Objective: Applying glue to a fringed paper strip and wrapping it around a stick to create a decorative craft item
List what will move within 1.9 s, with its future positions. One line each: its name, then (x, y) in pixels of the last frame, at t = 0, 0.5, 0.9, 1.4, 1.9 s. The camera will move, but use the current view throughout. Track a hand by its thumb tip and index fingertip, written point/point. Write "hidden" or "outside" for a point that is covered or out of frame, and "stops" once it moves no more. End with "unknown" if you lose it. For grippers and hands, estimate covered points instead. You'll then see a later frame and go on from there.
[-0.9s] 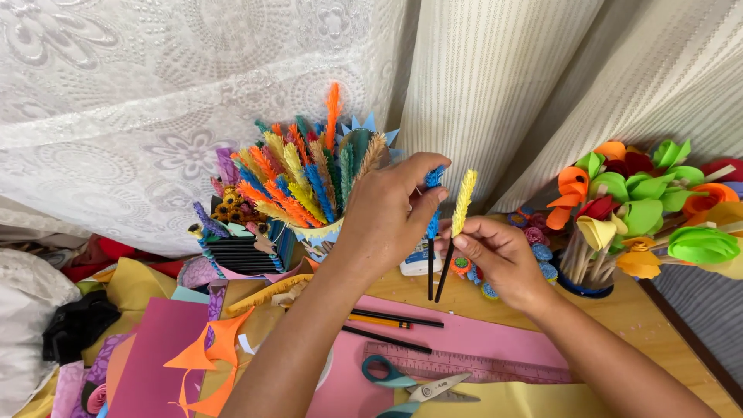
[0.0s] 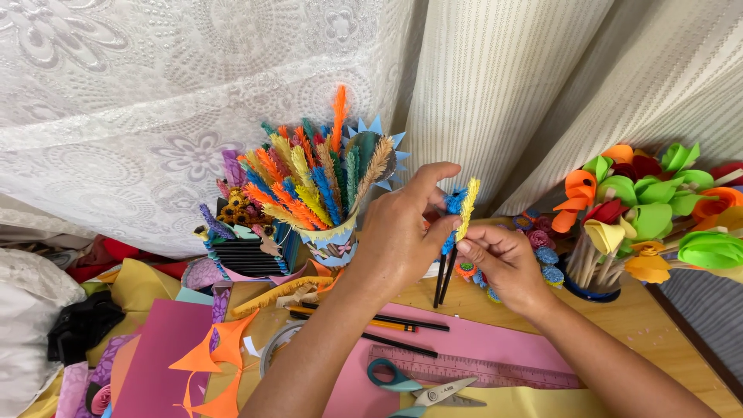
blue fringed paper stick: (447, 244) (448, 244) (447, 244) (448, 243) (336, 180)
left hand: (454, 221)/(457, 173) (455, 224)/(457, 172) (460, 226)/(457, 176) (459, 224)/(457, 178) (326, 160)/(298, 125)

